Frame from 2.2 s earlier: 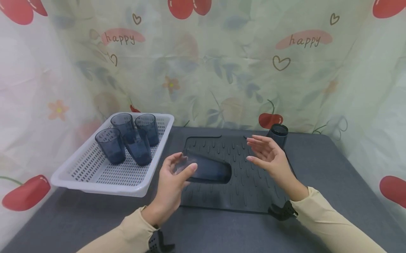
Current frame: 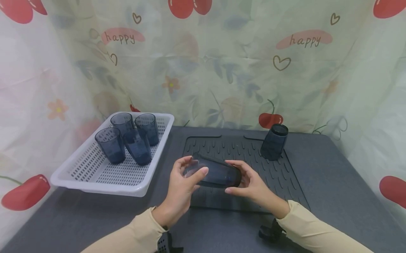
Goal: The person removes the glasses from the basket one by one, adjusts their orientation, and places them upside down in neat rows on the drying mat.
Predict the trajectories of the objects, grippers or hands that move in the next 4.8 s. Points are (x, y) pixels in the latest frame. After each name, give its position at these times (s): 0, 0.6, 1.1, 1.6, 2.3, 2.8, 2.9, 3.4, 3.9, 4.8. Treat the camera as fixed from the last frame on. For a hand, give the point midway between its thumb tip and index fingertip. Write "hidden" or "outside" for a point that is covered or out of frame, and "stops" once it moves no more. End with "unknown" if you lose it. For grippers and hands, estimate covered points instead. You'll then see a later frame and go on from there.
translucent dark blue glass: (214, 173) (215, 174) (223, 173) (227, 177) (228, 177) (230, 175) (231, 175) (235, 164) (239, 150) (243, 132)
left hand: (200, 161) (201, 162) (208, 169) (219, 181) (218, 182) (210, 188) (209, 190) (206, 194) stops
right hand: (225, 174) (226, 176) (235, 170) (238, 163) (233, 160) (236, 156) (236, 155) (239, 149) (241, 135) (244, 119)

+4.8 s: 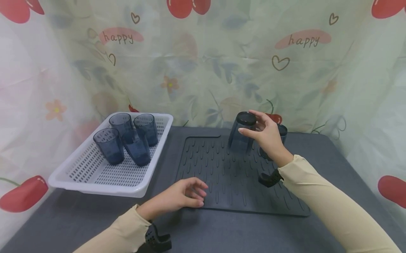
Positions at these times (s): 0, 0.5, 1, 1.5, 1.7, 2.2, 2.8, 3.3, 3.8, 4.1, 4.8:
translucent dark blue glass: (242, 132) (243, 128) (243, 134) (241, 137) (240, 138) stops
left hand: (205, 193) (206, 192) (206, 192) (206, 192) (206, 192) (206, 192) (208, 192) (208, 193) (208, 192) (209, 192) (207, 185)
right hand: (243, 119) (242, 116) (243, 122) (241, 126) (240, 127) stops

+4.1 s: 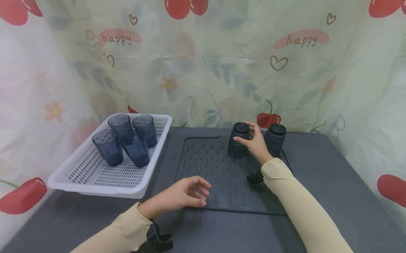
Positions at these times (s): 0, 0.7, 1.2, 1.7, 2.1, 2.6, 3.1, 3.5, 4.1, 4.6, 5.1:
left hand: (208, 192) (206, 185) (196, 171) (179, 152) (163, 140) (139, 123) (126, 119) (121, 119) (109, 120) (107, 121) (111, 124)

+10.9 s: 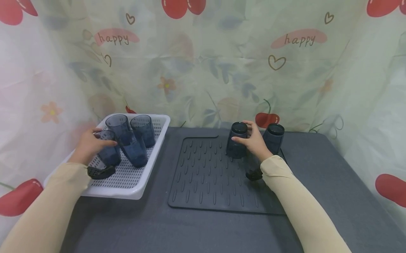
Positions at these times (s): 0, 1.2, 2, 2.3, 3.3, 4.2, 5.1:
translucent dark blue glass: (108, 148) (98, 143) (87, 125) (91, 120) (141, 126) (180, 136) (200, 148)
left hand: (112, 136) (99, 128) (83, 113) (84, 110) (127, 117) (165, 129) (186, 138)
right hand: (237, 129) (244, 122) (247, 119) (248, 117) (244, 122) (233, 134) (220, 146)

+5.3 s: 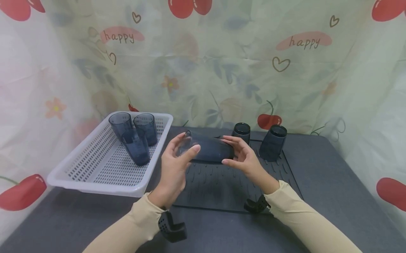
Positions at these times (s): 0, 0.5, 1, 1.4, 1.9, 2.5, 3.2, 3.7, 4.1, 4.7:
translucent dark blue glass: (206, 148) (211, 151) (211, 152) (212, 152) (215, 153) (219, 157) (223, 158) (227, 157) (229, 156) (230, 153)
left hand: (193, 139) (198, 142) (198, 142) (199, 143) (200, 145) (206, 159) (213, 165) (208, 175) (211, 190) (212, 198)
right hand: (222, 148) (221, 152) (220, 153) (221, 153) (224, 153) (232, 147) (232, 145) (235, 142) (236, 142) (232, 141)

